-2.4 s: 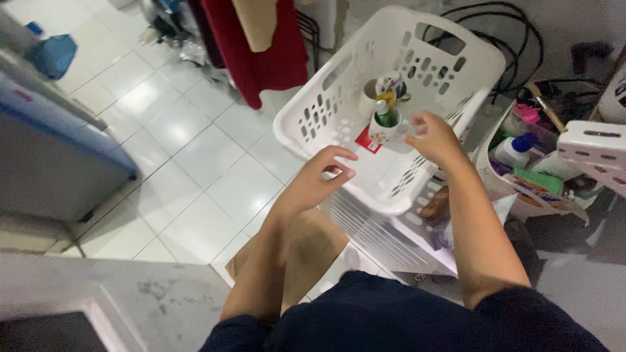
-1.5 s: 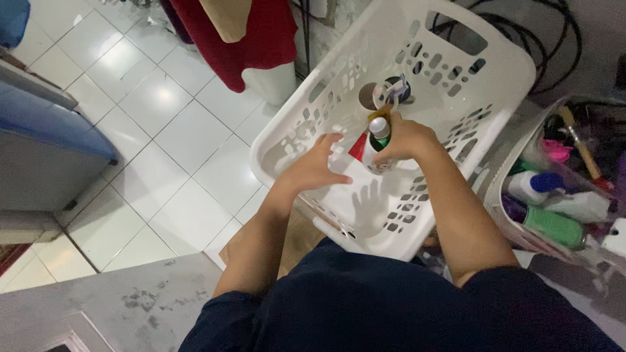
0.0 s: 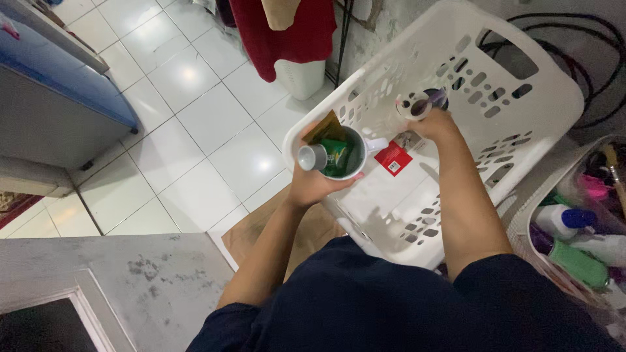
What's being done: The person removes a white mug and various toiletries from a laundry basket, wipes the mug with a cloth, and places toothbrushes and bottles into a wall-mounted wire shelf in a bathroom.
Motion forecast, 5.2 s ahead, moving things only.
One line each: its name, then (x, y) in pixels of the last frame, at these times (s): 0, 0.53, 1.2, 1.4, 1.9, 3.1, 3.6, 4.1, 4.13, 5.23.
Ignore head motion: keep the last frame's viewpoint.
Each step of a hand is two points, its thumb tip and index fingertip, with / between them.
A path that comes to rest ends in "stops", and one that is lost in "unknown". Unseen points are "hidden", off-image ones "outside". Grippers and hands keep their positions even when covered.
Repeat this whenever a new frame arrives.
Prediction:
white mug with cartoon print: (339, 156) (370, 186) (469, 340) outside outside outside outside hidden hidden hidden
green pouch with white cap: (328, 156) (357, 187) outside outside outside outside hidden hidden hidden hidden
yellow sachet: (326, 130) (366, 164) outside outside hidden hidden hidden hidden hidden hidden
left hand: (358, 180)/(331, 128) (380, 212)/(359, 149) outside/(494, 316) outside outside outside outside unknown
right hand: (407, 127)/(418, 116) (422, 160)/(411, 126) outside outside outside outside unknown

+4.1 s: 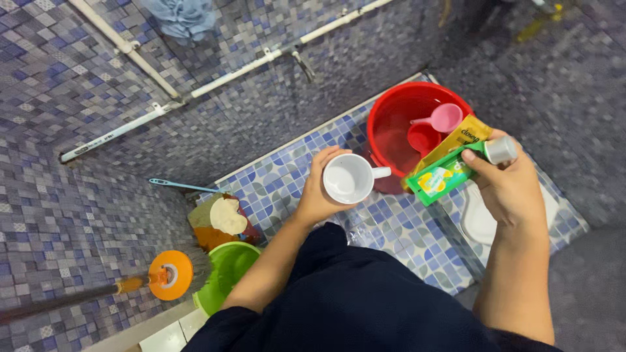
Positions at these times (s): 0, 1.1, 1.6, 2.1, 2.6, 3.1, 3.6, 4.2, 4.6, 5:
white mug with cartoon print: (348, 180) (304, 34) outside (290, 50) (234, 324) outside outside outside outside outside
yellow sachet: (452, 144) hidden outside hidden hidden hidden hidden hidden hidden hidden
left hand: (363, 203)/(334, 148) (331, 45)/(280, 18) (342, 4)/outside (319, 55)/(262, 43) (258, 295)/(209, 351) outside outside outside outside outside

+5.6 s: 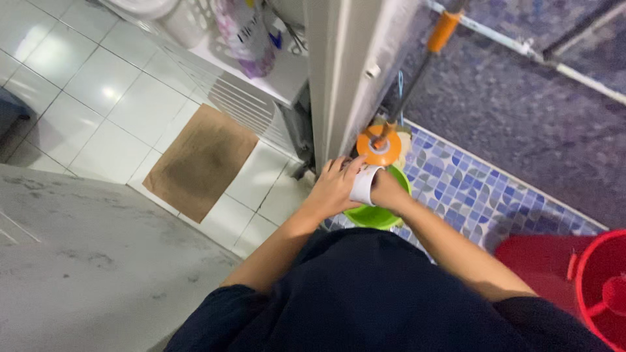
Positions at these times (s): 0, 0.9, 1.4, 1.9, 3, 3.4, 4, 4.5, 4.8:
white mug with cartoon print: (363, 184) (448, 204) (467, 200) (509, 199) (546, 224) (542, 210) (559, 217) (564, 218) (555, 220)
grey-brown cloth: (340, 167) (454, 201) (465, 200) (558, 206) outside outside outside (559, 215) (592, 218)
left hand: (360, 206)/(364, 158) (448, 226)/(457, 171) (460, 216)/(478, 173) (501, 226)/(524, 162) (528, 247)/(583, 191) (528, 236)/(555, 166) (537, 241)/(585, 170) (530, 234)/(615, 192) (517, 231)/(599, 200)
right hand: (356, 191)/(356, 178) (442, 209)/(441, 202) (466, 201)/(460, 192) (586, 223)/(584, 209) (521, 228)/(524, 212) outside outside (529, 230)/(517, 208) (510, 221)/(497, 204)

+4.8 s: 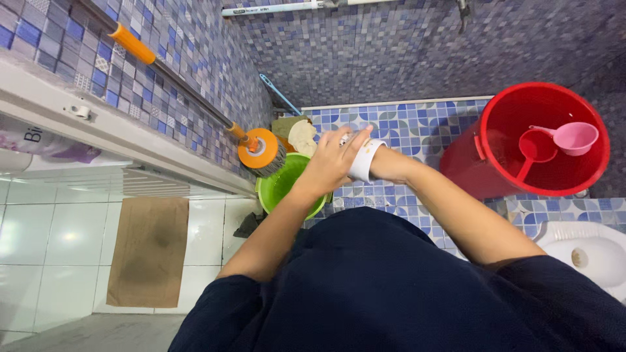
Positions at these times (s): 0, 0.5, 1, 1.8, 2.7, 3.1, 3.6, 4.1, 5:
white mug with cartoon print: (363, 159) (352, 138) (358, 154) (340, 145) (330, 141) (337, 141) (345, 135) (333, 139) (356, 152)
grey-brown cloth: (394, 138) (422, 119) (384, 144) (453, 171) (393, 146) (366, 139) (366, 109) (399, 160) (380, 167)
left hand: (354, 181)/(368, 128) (364, 163)/(332, 103) (369, 173)/(352, 119) (347, 167)/(322, 108) (330, 146)/(325, 125) (311, 142)/(332, 123) (321, 128)/(335, 115) (294, 131)/(333, 120) (315, 134)/(352, 133)
right hand: (355, 172)/(339, 164) (443, 134)/(432, 113) (371, 168)/(362, 161) (467, 150)/(445, 146) (417, 103)/(399, 106) (378, 127)/(360, 118) (331, 146)/(321, 119) (412, 144)/(398, 137) (383, 130)/(357, 131)

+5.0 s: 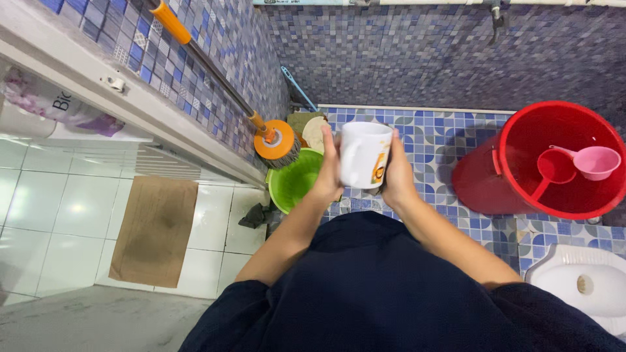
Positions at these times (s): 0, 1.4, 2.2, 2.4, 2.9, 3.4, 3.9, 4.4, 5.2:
white mug with cartoon print: (365, 154) (344, 157) (340, 184) (325, 173) (329, 175) (356, 156) (336, 150) (336, 161) (311, 181)
grey-brown cloth: (387, 171) (395, 166) (388, 189) (465, 146) (367, 164) (356, 168) (383, 126) (348, 154) (286, 168)
left hand: (327, 134)/(362, 136) (322, 130)/(318, 140) (353, 154)/(354, 160) (335, 146)/(327, 152) (343, 145)/(346, 146) (344, 138)/(337, 145) (317, 122)/(313, 134) (325, 138)/(319, 140) (287, 154)/(281, 158)
right hand: (394, 134)/(368, 134) (401, 135)/(387, 147) (385, 192)/(381, 194) (451, 141)/(440, 137) (351, 191)/(350, 187) (371, 156)/(360, 154) (397, 121)/(397, 112) (336, 191)/(331, 170) (314, 164)/(289, 151)

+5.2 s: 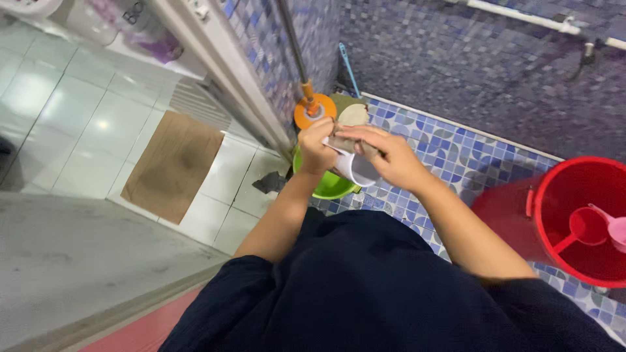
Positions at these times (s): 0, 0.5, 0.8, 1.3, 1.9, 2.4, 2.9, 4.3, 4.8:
white mug with cartoon print: (356, 166) (267, 190) (161, 177) (157, 150) (209, 165) (378, 185) (582, 257) outside outside
grey-brown cloth: (352, 144) (239, 166) (211, 179) (178, 74) (133, 55) hidden hidden hidden hidden
left hand: (342, 133)/(335, 135) (249, 170)/(243, 173) (124, 175)/(128, 177) (130, 152)/(130, 147) (209, 136)/(200, 139) (370, 153)/(370, 158) (539, 211)/(550, 219) outside outside
right hand: (368, 151)/(348, 130) (275, 166)/(264, 157) (223, 162)/(230, 154) (189, 76)/(206, 65) (227, 137)/(221, 138) (428, 176)/(408, 166) (582, 277)/outside outside outside

